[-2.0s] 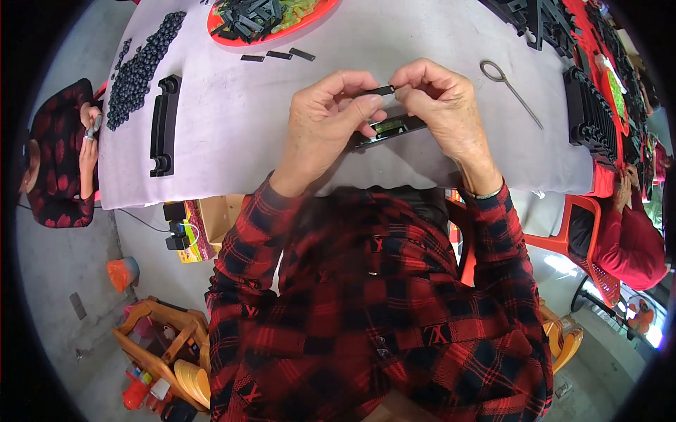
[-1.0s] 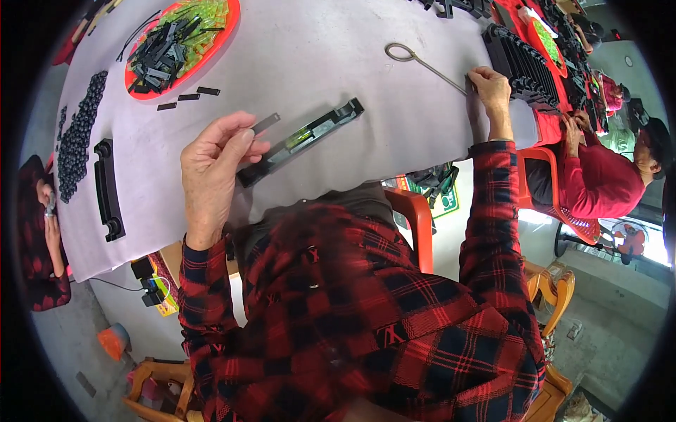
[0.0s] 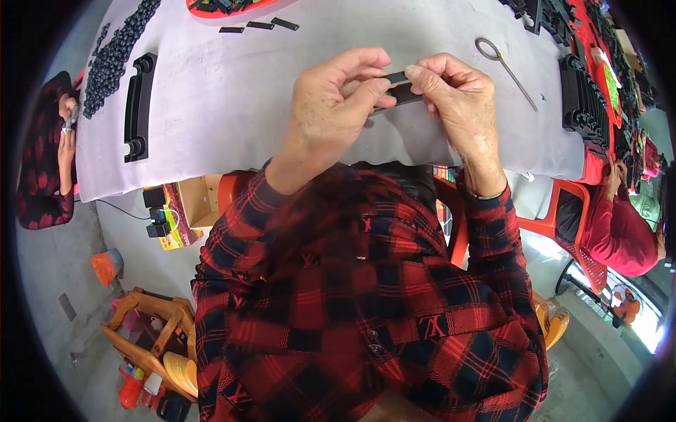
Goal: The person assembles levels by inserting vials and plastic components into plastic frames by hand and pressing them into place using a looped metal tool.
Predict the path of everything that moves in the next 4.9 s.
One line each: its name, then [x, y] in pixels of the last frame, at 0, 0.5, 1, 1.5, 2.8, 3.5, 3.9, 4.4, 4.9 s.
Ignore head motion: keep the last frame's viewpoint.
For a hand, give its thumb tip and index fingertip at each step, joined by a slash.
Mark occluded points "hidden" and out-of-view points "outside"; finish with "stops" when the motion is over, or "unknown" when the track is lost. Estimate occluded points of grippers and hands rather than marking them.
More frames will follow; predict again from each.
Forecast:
black plastic level frame: [387, 99] [375, 100] [372, 97] [369, 96] [381, 93] [385, 90] stops
small black plastic strip: [394, 78] [386, 96] [385, 92] [383, 90] hidden hidden hidden hidden hidden
left hand: [381, 82]/[381, 58] [353, 118]/[353, 89] [361, 111]/[360, 83] [361, 110]/[360, 83] [354, 108]/[369, 93] [352, 110]/[376, 94] [357, 112]/[371, 96] stops
right hand: [410, 70]/[408, 76] [399, 87]/[402, 94] [404, 81]/[406, 90] [401, 83]/[405, 89] [401, 85]/[405, 87] [382, 120]/[400, 90] [395, 113]/[406, 90] stops

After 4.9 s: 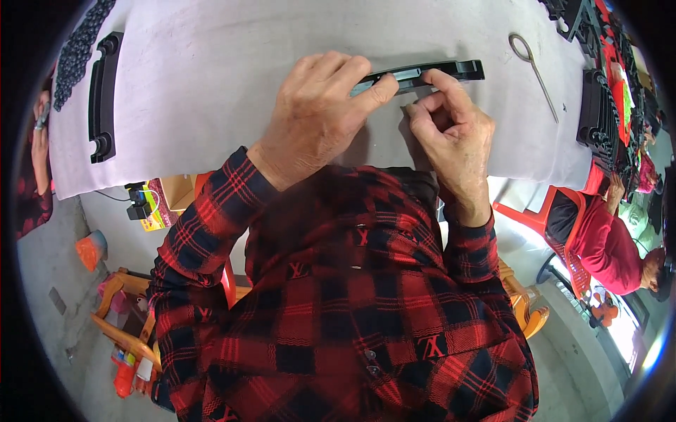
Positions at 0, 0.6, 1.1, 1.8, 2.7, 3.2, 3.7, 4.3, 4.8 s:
black plastic level frame: [404, 79] [408, 77] [408, 72] [413, 75] [417, 75] [416, 77] [414, 76] stops
looped metal tool: [536, 72] [536, 72] [536, 72] [534, 68] [528, 58] [512, 52] [510, 50] [502, 48] [484, 54]
left hand: [365, 102]/[389, 84] [371, 98]/[404, 80] stops
right hand: [412, 109]/[423, 78] [418, 106]/[429, 72] [425, 100]/[419, 75] [530, 65]/[534, 51] [593, 49]/[559, 64] [536, 10]/[520, 51] [521, 0]/[516, 43] [490, 5]/[506, 44] [453, 9]/[476, 48]

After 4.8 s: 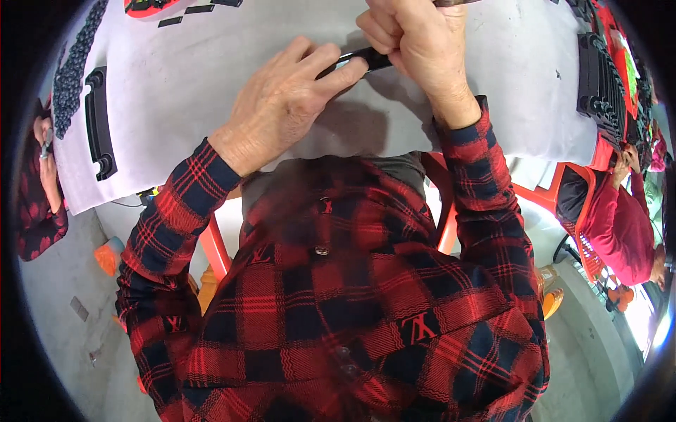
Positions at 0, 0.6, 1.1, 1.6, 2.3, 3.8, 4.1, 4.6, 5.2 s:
black plastic level frame: [368, 60] [356, 66] [355, 65] [354, 65] [348, 67] [317, 82] [330, 85] stops
looped metal tool: [417, 21] [519, 8] [525, 41] [524, 48] stops
left hand: [324, 87]/[361, 65] [320, 96]/[321, 53] [316, 93]/[310, 64] [318, 94]/[310, 63] [317, 93]/[307, 63] [315, 105]/[309, 63] [312, 102]/[310, 69] [313, 101]/[309, 69] [323, 100]/[317, 67]
right hand: outside/[415, 17] [521, 9]/[519, 10] [517, 30]/[523, 31] [375, 85]/[393, 56] [369, 88]/[379, 60] [344, 109]/[330, 86] [359, 111]/[350, 87] [359, 104]/[351, 87] [356, 103]/[351, 87]

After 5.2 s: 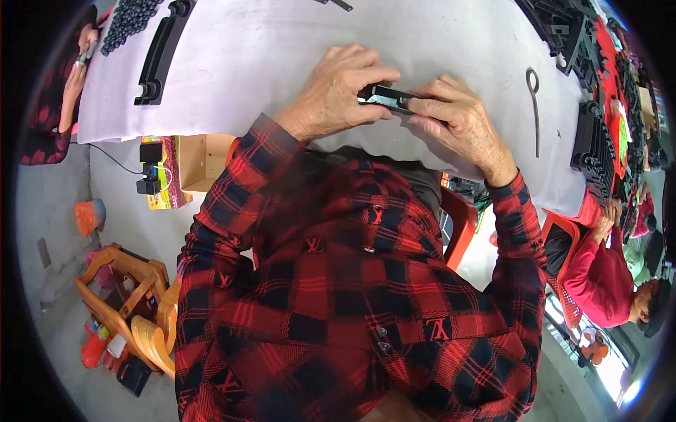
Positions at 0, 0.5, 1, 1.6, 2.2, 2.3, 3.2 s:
black plastic level frame: [395, 100] [400, 105] [402, 105] [402, 103] [361, 75] [291, 45] [177, 46]
left hand: [386, 112]/[392, 85] [374, 116]/[390, 105] [377, 115]/[394, 104] [377, 113]/[394, 99] [325, 96]/[326, 83] [274, 83]/[271, 73] [180, 71]/[156, 66]
right hand: [413, 122]/[413, 108] [411, 126]/[408, 110] [412, 125]/[410, 109] [413, 120]/[414, 109] [483, 109]/[483, 109] [465, 113]/[466, 113] [444, 104]/[447, 97]

